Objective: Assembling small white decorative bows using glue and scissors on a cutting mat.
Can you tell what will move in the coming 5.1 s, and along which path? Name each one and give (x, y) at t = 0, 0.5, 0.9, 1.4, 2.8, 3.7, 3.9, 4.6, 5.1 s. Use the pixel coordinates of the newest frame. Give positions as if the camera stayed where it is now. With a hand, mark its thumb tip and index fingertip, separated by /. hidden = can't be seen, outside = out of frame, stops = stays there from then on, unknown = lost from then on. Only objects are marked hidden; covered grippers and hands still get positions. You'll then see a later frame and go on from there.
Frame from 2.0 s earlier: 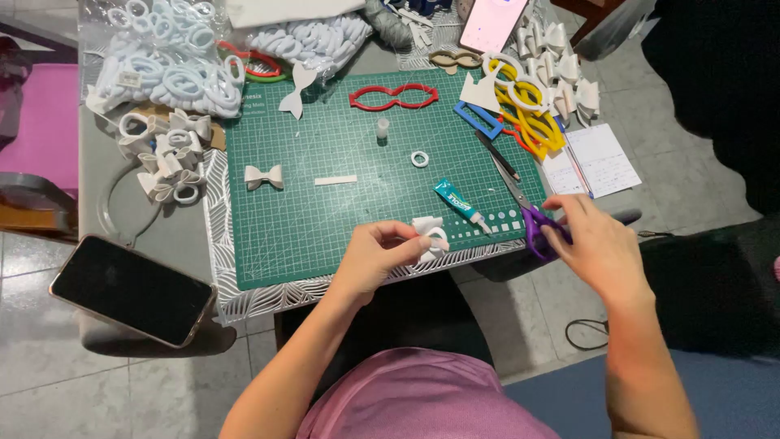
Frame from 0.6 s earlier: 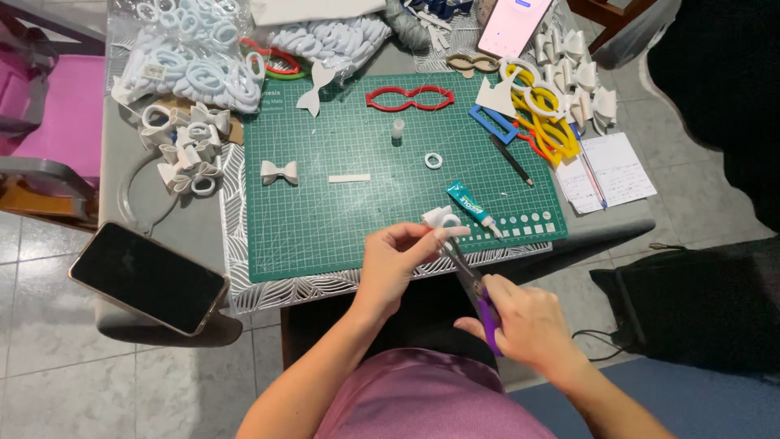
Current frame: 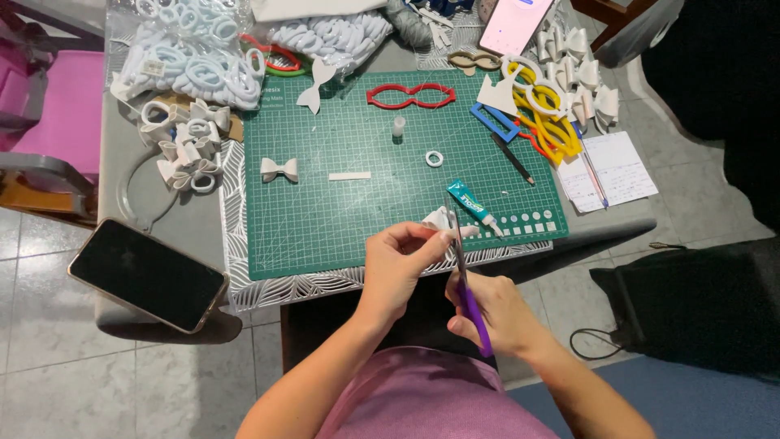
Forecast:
purple-handled scissors: (464, 283) (465, 280) (465, 279) (538, 209) (541, 203) stops
white bow with hair tie attached: (441, 226) (441, 225) (442, 225) (432, 223) (390, 222) (413, 228) (417, 234) (421, 267) (439, 292)
small white strip offcut: (469, 230) (469, 229) (468, 226) (430, 270) (465, 39) hidden hidden hidden hidden
left hand: (453, 235)/(441, 236) (454, 233)/(441, 237) (452, 234)/(442, 237) (441, 225)/(432, 227) (391, 225)/(394, 222) (419, 237)/(411, 233) (424, 248)/(416, 243) (431, 279)/(426, 266) (432, 299)/(440, 284)
right hand: (441, 323)/(456, 305) (440, 321)/(458, 309) (441, 316)/(458, 310) (527, 243)/(546, 231) (450, 40)/(448, 24) (422, 239)/(427, 231) (424, 247)/(431, 237) (432, 268)/(442, 259) (466, 219)/(480, 203)

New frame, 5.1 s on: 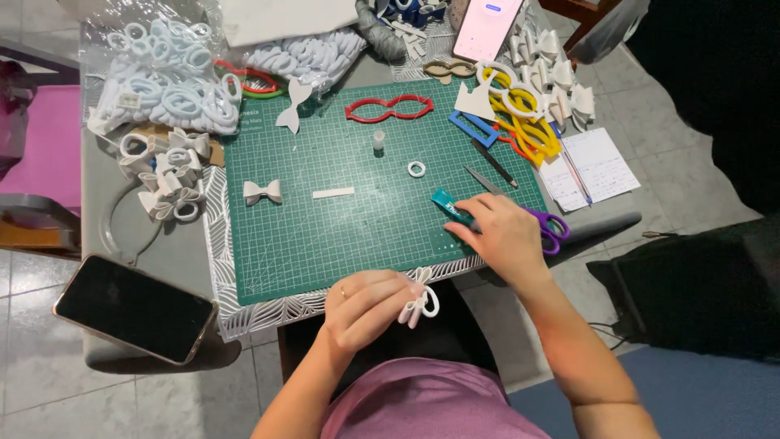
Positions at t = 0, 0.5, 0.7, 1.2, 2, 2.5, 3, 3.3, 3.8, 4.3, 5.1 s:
teal glue tube: (453, 210) (511, 211) (501, 264) (472, 260) (472, 258) (473, 258) (474, 258) (476, 257) (477, 255) (478, 253) (441, 211)
white bow with hair tie attached: (419, 299) (425, 309) (426, 310) (428, 313) (430, 311) (431, 312) (431, 314) (434, 316) (434, 318) (434, 319) (382, 264)
left hand: (413, 307)/(421, 291) (404, 325)/(427, 303) (405, 328)/(426, 306) (415, 309)/(423, 307) (415, 315)/(426, 307) (418, 315)/(427, 307) (414, 317)/(428, 309) (416, 319)/(430, 313) (417, 320)/(431, 314) (418, 320)/(433, 316) (393, 262)/(387, 265)
right hand: (449, 223)/(461, 207) (519, 208)/(512, 205) (517, 259)/(505, 256) (487, 254)/(476, 257) (484, 257)/(476, 259) (483, 256)/(477, 260) (484, 255)/(477, 259) (483, 253)/(476, 259) (484, 251)/(476, 257) (484, 249)/(477, 257) (435, 211)/(442, 201)

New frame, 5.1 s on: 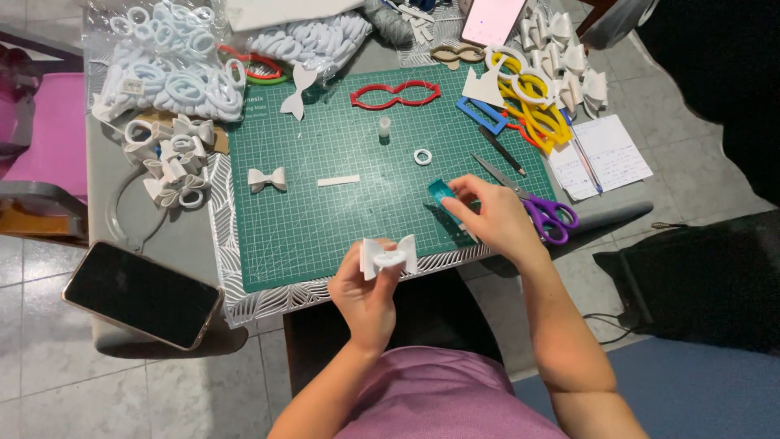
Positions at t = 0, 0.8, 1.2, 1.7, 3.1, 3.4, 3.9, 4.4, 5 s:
white bow with hair tie attached: (389, 257) (399, 249) (403, 252) (405, 260) (409, 257) (408, 259) (409, 261) (382, 245) (386, 241)
left hand: (400, 256)/(394, 258) (410, 251)/(403, 244) (414, 254)/(409, 248) (421, 266)/(419, 257) (420, 263)/(422, 256) (422, 265)/(422, 257) (420, 268)/(420, 261) (392, 252)/(395, 245) (394, 246)/(398, 240)
right hand: (443, 203)/(450, 193) (430, 241)/(413, 225) (413, 267)/(419, 236) (423, 272)/(428, 263) (425, 263)/(431, 270) (428, 266)/(433, 273) (426, 273)/(433, 273) (519, 217)/(528, 208) (451, 219)/(451, 203)

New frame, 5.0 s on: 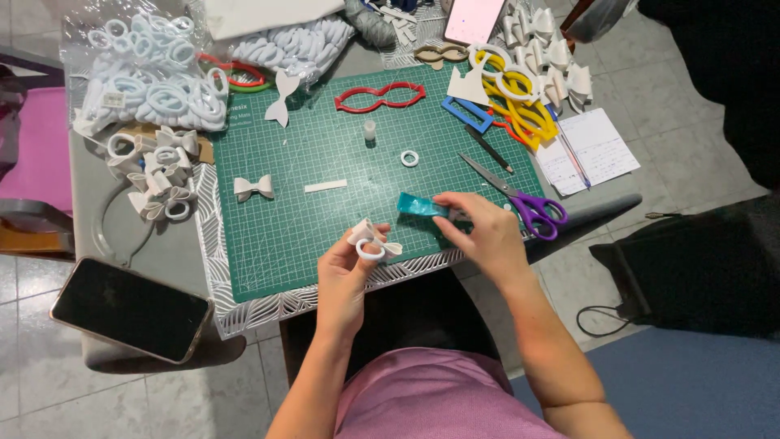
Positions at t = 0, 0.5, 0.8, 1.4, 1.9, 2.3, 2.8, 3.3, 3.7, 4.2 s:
teal glue tube: (429, 207) (432, 245) (426, 252) (431, 256) (427, 253) (413, 243) (421, 247) (454, 219) (465, 200) (465, 200)
white bow with hair tie attached: (372, 243) (393, 252) (390, 258) (393, 262) (389, 259) (376, 252) (385, 254) (390, 256) (377, 257) (375, 259)
left hand: (379, 247)/(384, 240) (402, 252)/(406, 247) (398, 256)/(404, 252) (400, 258)/(408, 257) (397, 256)/(405, 256) (386, 259)/(391, 256) (390, 250)/(401, 251) (395, 254)/(407, 253) (378, 260)/(389, 257) (377, 262)/(388, 257)
right hand: (437, 218)/(436, 202) (423, 258)/(427, 222) (457, 259)/(459, 225) (475, 248)/(472, 242) (486, 242)/(485, 242) (531, 261)/(534, 256) (494, 236)/(486, 227) (449, 219)/(448, 199) (491, 169)/(494, 164) (484, 182)/(492, 180)

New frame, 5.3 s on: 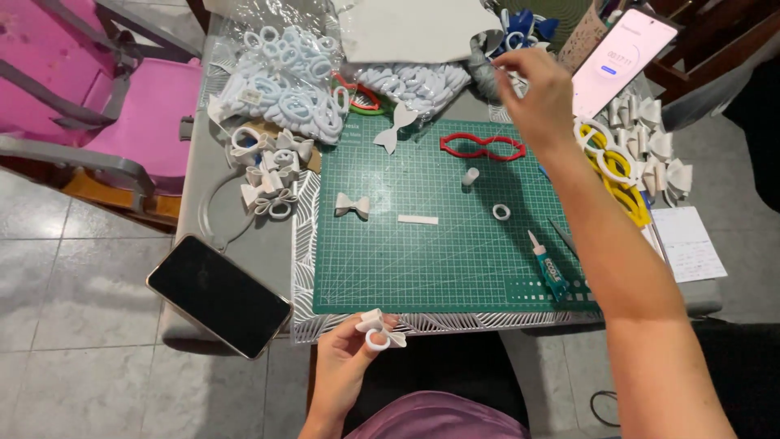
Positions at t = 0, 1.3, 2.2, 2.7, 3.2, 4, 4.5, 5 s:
teal glue tube: (548, 268) (548, 268) (548, 268) (548, 268) (539, 265) (513, 246) (495, 251) (484, 246)
white bow with hair tie attached: (379, 332) (372, 352) (345, 356) (396, 342) (455, 281) (450, 316) (446, 313) (445, 311)
small white bow: (352, 205) (352, 205) (352, 205) (352, 205) (352, 205) (449, 271) stops
left hand: (384, 332)/(393, 324) (376, 354)/(382, 345) (351, 357)/(353, 347) (402, 344)/(404, 329) (454, 292)/(453, 285) (445, 317)/(443, 311) (442, 315)/(436, 310) (442, 311)/(437, 307)
right hand: (497, 73)/(494, 63) (403, 169)/(404, 164) (518, 52)/(521, 47) (549, 190)/(557, 179) (543, 278)/(557, 274) (523, 242)/(513, 238) (492, 249)/(487, 247) (481, 241)/(479, 239)

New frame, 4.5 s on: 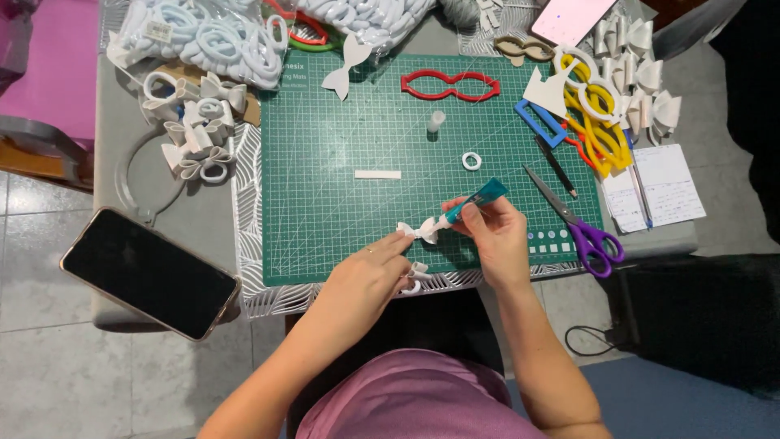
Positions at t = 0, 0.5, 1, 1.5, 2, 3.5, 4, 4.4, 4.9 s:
teal glue tube: (469, 205) (455, 199) (452, 195) (452, 193) (454, 194) (492, 210) (524, 204) hidden hidden
white bow with hair tie attached: (413, 277) (413, 275) (412, 276) (412, 275) (412, 274) (410, 276) (405, 260) (407, 258) (415, 265)
left hand: (409, 279)/(402, 275) (409, 276)/(404, 271) (407, 277)/(402, 272) (409, 276)/(404, 270) (408, 276)/(402, 271) (405, 278)/(399, 273) (407, 269)/(408, 258) (416, 259)/(418, 250) (426, 271)/(424, 253)
right hand: (463, 203)/(459, 201) (451, 195)/(450, 193) (445, 188)/(444, 189) (444, 186)/(445, 189) (446, 188)/(446, 190) (490, 209)/(489, 205) (521, 191)/(533, 181) (476, 161)/(482, 154) (480, 163)/(485, 161)

